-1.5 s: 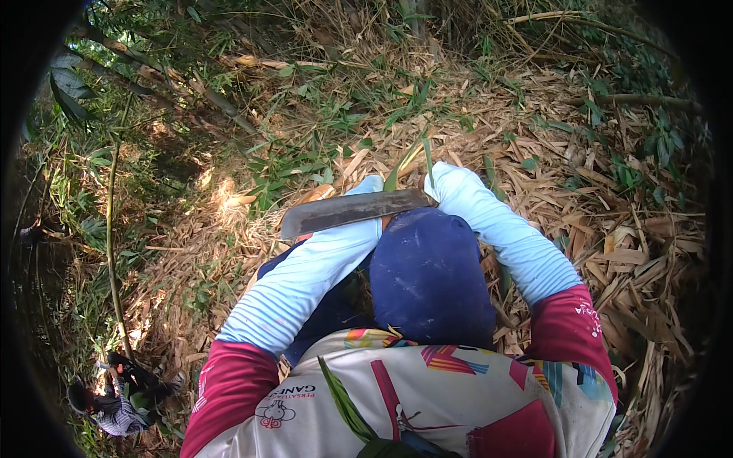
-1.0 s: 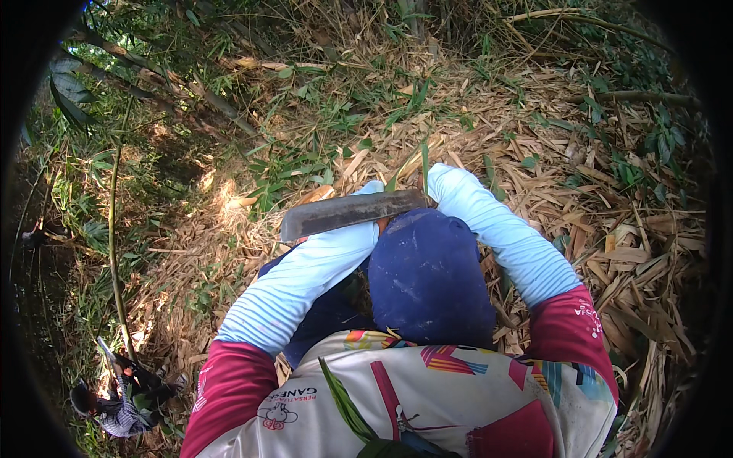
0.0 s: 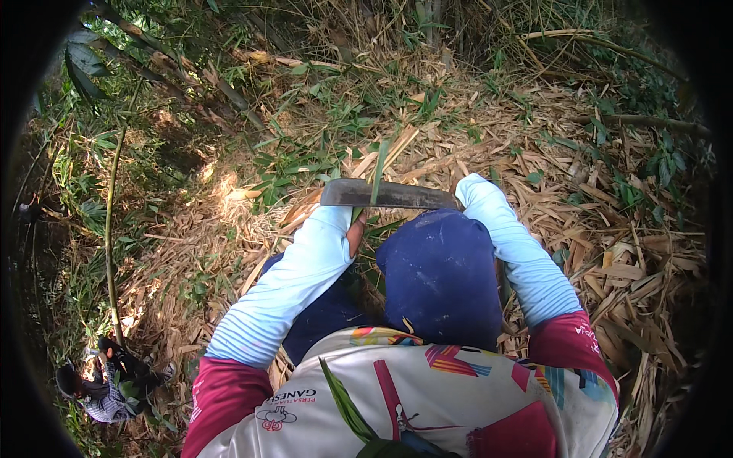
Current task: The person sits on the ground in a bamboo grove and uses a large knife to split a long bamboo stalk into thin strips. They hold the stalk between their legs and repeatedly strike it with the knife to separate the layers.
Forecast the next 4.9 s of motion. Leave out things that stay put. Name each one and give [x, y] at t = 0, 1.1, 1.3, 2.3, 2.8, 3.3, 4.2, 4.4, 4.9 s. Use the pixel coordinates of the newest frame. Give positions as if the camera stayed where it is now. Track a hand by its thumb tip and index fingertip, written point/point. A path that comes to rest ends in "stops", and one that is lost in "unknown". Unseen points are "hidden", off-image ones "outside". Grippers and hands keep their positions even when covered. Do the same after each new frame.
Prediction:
large steel machete: [389, 195] [371, 204] [371, 202] [368, 210] [383, 203] [371, 205] stops
long split bamboo strip: [359, 214] [403, 185] [412, 185] [406, 187] [394, 186] [361, 228] [412, 186] stops
left hand: [358, 213]/[363, 191] [395, 197]/[396, 207] [404, 200]/[402, 203] [408, 211]/[402, 198] [381, 221]/[376, 204] [383, 191]/[386, 210] [405, 202]/[401, 197] [409, 201]/[404, 195] [412, 201]/[407, 192]
right hand: [457, 218]/[457, 201] [439, 220]/[441, 209] [436, 218]/[440, 208] [441, 218]/[440, 207] [449, 216]/[445, 200] [438, 223]/[438, 206] [437, 220]/[440, 208] stops

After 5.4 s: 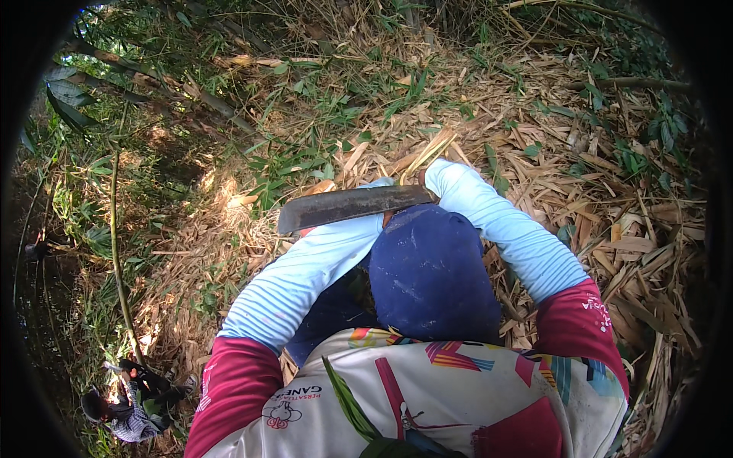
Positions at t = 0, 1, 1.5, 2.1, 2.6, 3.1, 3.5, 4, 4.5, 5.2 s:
large steel machete: [357, 203] [371, 188] [357, 199] [367, 200] [378, 194] [359, 206] [354, 204] [352, 202] [360, 204] [365, 198]
long split bamboo strip: [403, 179] [373, 206] [386, 178] [391, 180] [390, 177] [379, 184] [375, 179] [378, 180] [384, 182] [382, 176]
left hand: [393, 197]/[388, 185] [373, 212]/[365, 197] [381, 200]/[374, 196] [378, 226]/[372, 197] [386, 221]/[377, 197] [378, 214]/[367, 205] [380, 210]/[367, 207] [367, 196]/[358, 198] [381, 204]/[370, 205] [377, 209]/[373, 204]
right hand: [426, 212]/[427, 196] [433, 212]/[433, 191] [428, 210]/[435, 197] [441, 205]/[439, 191] [449, 206]/[452, 193] [433, 208]/[436, 195] [426, 210]/[430, 197] [422, 215]/[420, 189] [430, 219]/[427, 195] [431, 214]/[437, 197]

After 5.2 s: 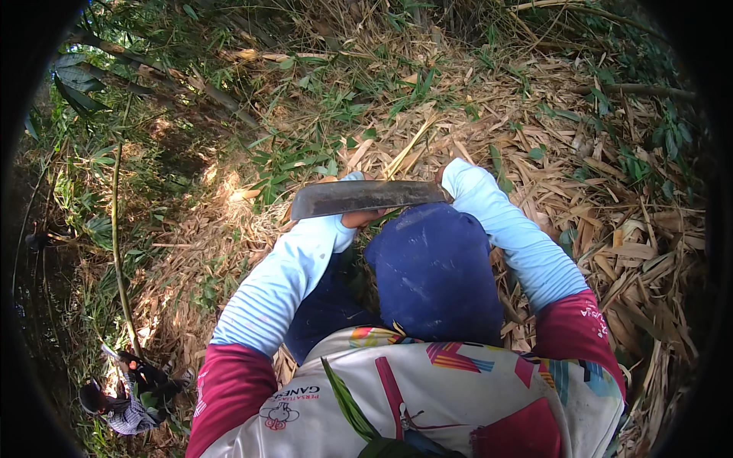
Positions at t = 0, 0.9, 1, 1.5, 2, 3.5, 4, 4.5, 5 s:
large steel machete: [370, 196] [363, 202] [363, 203] [361, 205] [370, 203] [361, 203] [371, 200] [361, 195] [355, 188]
long split bamboo strip: [388, 174] [399, 179] [400, 180] [398, 179] [403, 182] [393, 178] [397, 179] [385, 174] [395, 173]
left hand: [383, 208]/[379, 203] [403, 217]/[395, 201] [401, 219]/[395, 202] [395, 209]/[386, 201] [395, 216]/[390, 199] [383, 205]/[371, 196] [396, 215]/[388, 197] [385, 189]/[389, 186] [397, 193]/[389, 183]
right hand: [436, 214]/[443, 198] [434, 207]/[442, 191] [433, 207]/[440, 192] [431, 215]/[436, 195] [435, 214]/[438, 194] [436, 205]/[437, 189] [445, 211]/[449, 195] [428, 213]/[438, 192] [424, 214]/[426, 189]

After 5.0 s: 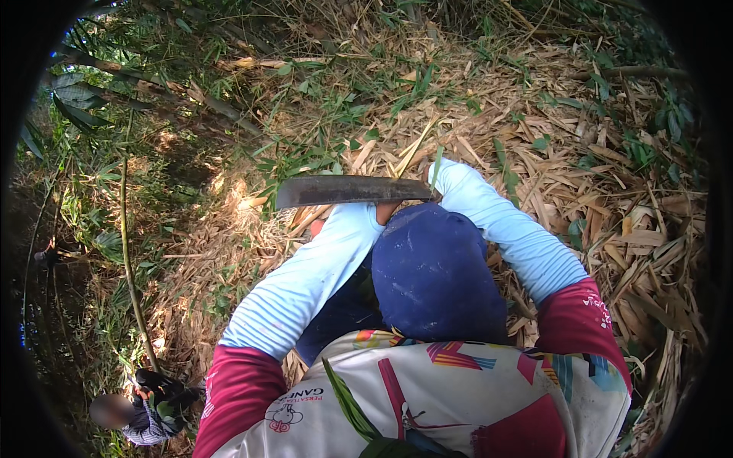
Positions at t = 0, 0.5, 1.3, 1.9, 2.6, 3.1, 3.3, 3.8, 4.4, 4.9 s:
large steel machete: [359, 190] [358, 186] [381, 193] [363, 192] [365, 199] [374, 201] [466, 151] [492, 116] [270, 232] [277, 335]
long split bamboo strip: [397, 173] [400, 172] [396, 174] [394, 173] [408, 177] [409, 178] [385, 289] [273, 298] [269, 272] [296, 269]
left hand: [400, 193]/[393, 183] [405, 193]/[394, 182] [393, 210]/[383, 191] [392, 198]/[385, 208] [400, 206]/[396, 203] [397, 213]/[391, 202] [381, 285]/[380, 274] [283, 222]/[290, 196] [299, 262]/[278, 237] [316, 285]/[286, 261]
right hand: [429, 212]/[429, 187] [427, 209]/[425, 187] [442, 223]/[453, 202] [431, 202]/[439, 187] [429, 208]/[433, 183] [446, 207]/[454, 190] [471, 222]/[480, 209] [500, 179]/[509, 170] [385, 209]/[387, 185] [363, 270]/[353, 260]

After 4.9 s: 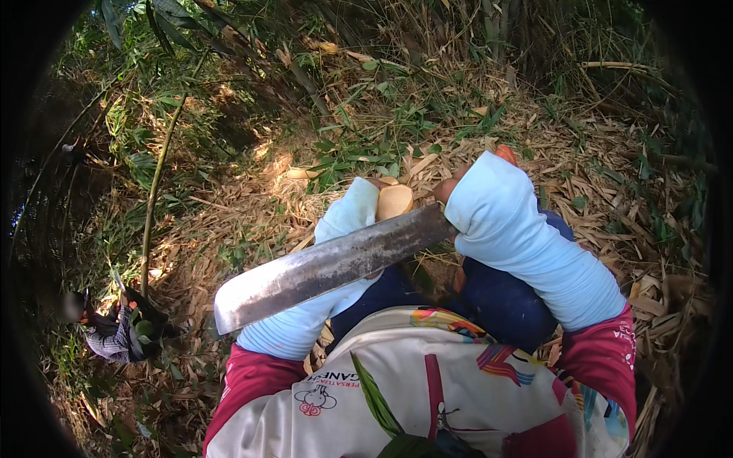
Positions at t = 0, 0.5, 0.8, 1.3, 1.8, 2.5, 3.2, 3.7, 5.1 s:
large steel machete: [349, 258] [354, 258] [354, 261] [361, 258] [391, 214] [330, 154] [349, 264] [376, 146] [347, 269]
long split bamboo strip: [393, 203] [404, 203] [404, 205] [400, 207] [369, 193] [373, 191] [399, 210] [399, 235] [405, 205]
left hand: [408, 220]/[383, 196] [413, 222]/[389, 201] [416, 231]/[384, 198] [411, 223]/[388, 200] [380, 217]/[372, 200] [379, 200]/[375, 190] [406, 228]/[393, 213] [438, 264]/[431, 235] [413, 210]/[397, 202]
right hand: [451, 219]/[447, 207] [454, 217]/[453, 210] [452, 216]/[452, 209] [463, 216]/[456, 200] [483, 185]/[483, 167] [440, 182]/[446, 153] [450, 215]/[445, 211] [481, 149]/[481, 147] [450, 230]/[445, 207]

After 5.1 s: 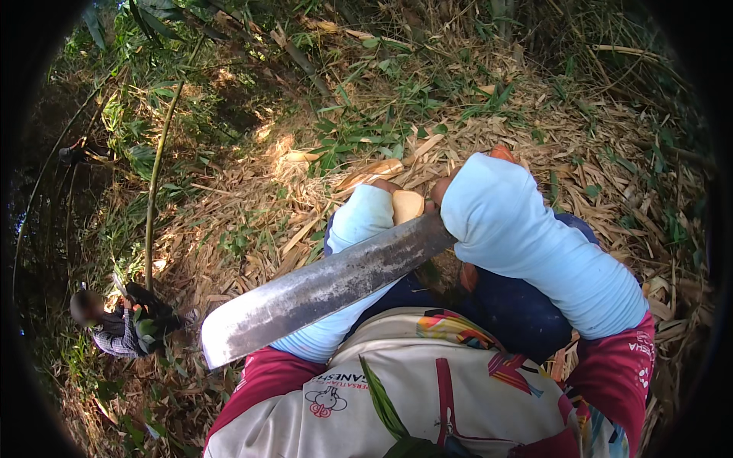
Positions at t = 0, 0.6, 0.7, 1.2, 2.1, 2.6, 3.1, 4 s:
large steel machete: [341, 281] [379, 117] [499, 47] [341, 111] [347, 230] [347, 251] [352, 228] [343, 236]
long split bamboo strip: [407, 206] [352, 217] [387, 255] [367, 181] [390, 177] [409, 187] [408, 172] [399, 181]
left hand: [416, 212]/[398, 202] [394, 246]/[379, 238] [400, 239]/[376, 230] [372, 183]/[368, 167] [415, 189]/[404, 165] [430, 202]/[408, 175] [402, 180]/[400, 179] [413, 190]/[407, 175]
right hand: [458, 236]/[453, 210] [496, 146]/[496, 136] [531, 121]/[536, 118] [457, 194]/[458, 165] [464, 206]/[456, 176] [453, 189]/[449, 180] [463, 174]/[456, 162] [454, 190]/[455, 187]

